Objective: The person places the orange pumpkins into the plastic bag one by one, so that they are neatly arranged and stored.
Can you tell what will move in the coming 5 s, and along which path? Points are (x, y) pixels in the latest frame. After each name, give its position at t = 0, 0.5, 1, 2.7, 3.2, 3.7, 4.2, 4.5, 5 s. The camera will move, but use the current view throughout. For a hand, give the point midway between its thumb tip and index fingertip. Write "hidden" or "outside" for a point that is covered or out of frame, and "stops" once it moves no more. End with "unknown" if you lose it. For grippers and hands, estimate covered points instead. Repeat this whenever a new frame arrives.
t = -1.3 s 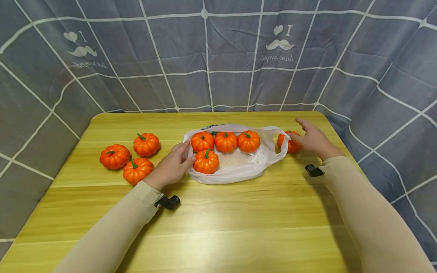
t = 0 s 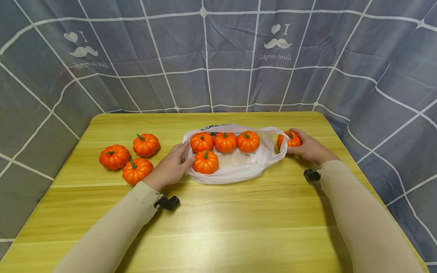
small orange pumpkin: (289, 142) (289, 142) (292, 139) (230, 153) (230, 158) (230, 160) stops
right hand: (285, 139) (285, 139) (289, 135) (225, 151) (224, 156) stops

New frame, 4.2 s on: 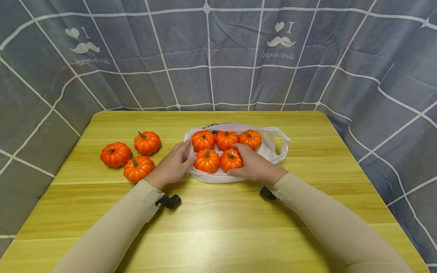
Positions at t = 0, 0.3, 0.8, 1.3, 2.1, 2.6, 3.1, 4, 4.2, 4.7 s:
right hand: (227, 159) (227, 158) (227, 158) (227, 158) (227, 158) (227, 156) (230, 146) (266, 143) stops

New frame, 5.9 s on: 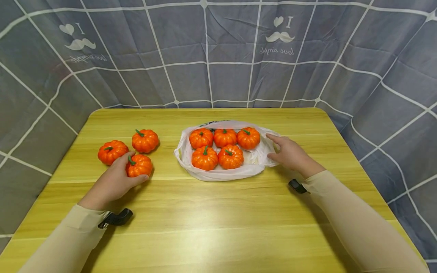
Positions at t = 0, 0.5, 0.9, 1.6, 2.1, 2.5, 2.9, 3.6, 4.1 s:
small orange pumpkin: (139, 166) (142, 162) (171, 157) (246, 147) (255, 147) (257, 148) (259, 151) stops
left hand: (140, 163) (143, 159) (173, 154) (246, 145) (255, 145) (258, 146) (260, 149) stops

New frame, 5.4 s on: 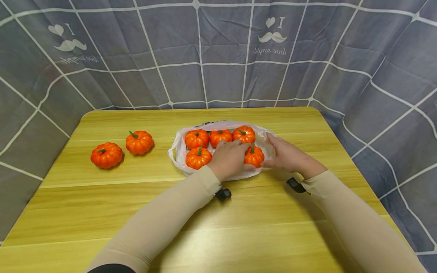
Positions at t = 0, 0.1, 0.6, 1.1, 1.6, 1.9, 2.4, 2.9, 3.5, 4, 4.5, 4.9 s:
small orange pumpkin: (107, 155) (107, 155) (107, 155) (107, 155) (107, 155) (107, 155) (107, 154) (107, 153) (107, 153) (111, 136) (175, 129) (204, 135)
left hand: (251, 156) (251, 155) (248, 153) (187, 133) (108, 138) (105, 147) (107, 148) (106, 149) (106, 148) (113, 134) (175, 125) (204, 132)

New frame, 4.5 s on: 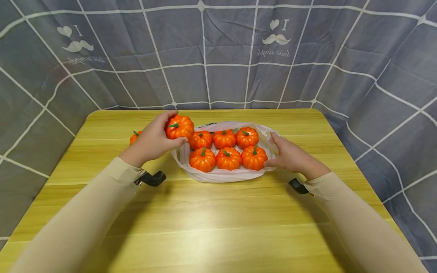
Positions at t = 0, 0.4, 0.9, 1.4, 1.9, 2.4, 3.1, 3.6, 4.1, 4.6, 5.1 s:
small orange pumpkin: (180, 129) (208, 135) (214, 136) (217, 139) stops
left hand: (179, 125) (208, 132) (215, 132) (217, 135) (217, 137) (217, 137) (216, 137) (216, 136) (208, 132) (155, 119) (131, 128)

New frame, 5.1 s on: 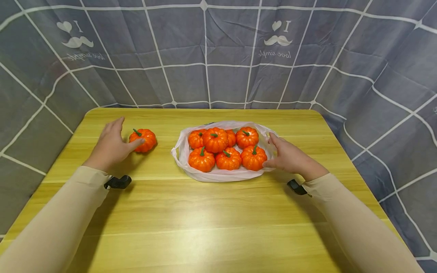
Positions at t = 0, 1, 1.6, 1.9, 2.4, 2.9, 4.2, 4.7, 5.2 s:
left hand: (131, 127) (139, 139) (138, 138) (138, 138) (138, 139) (139, 139) (137, 136) (138, 135) (143, 133)

